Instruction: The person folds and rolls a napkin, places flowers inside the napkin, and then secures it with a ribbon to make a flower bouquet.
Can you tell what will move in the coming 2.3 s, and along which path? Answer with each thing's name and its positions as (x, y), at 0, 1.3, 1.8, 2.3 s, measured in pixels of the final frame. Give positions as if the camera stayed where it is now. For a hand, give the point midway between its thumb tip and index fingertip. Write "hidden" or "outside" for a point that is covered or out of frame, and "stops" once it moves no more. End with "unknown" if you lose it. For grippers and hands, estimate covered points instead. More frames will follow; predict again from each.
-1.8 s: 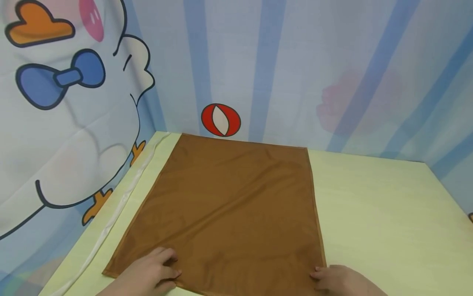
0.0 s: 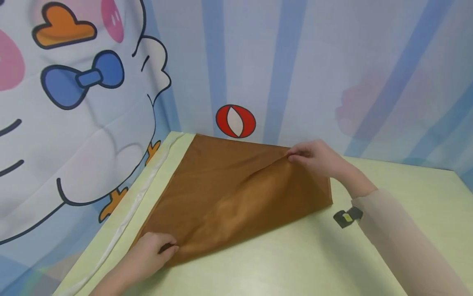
brown satin napkin: (233, 197) (224, 189) (222, 186) hidden
left hand: (184, 243) (147, 249) (146, 250) unknown
right hand: (284, 158) (253, 129) (243, 122) unknown

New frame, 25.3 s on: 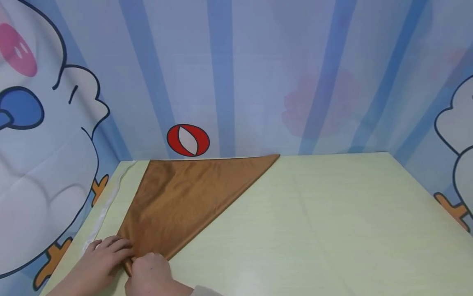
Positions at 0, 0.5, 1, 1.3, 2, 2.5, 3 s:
left hand: (139, 253) (137, 249) (141, 246) (143, 245) (142, 242) (148, 238) (149, 238)

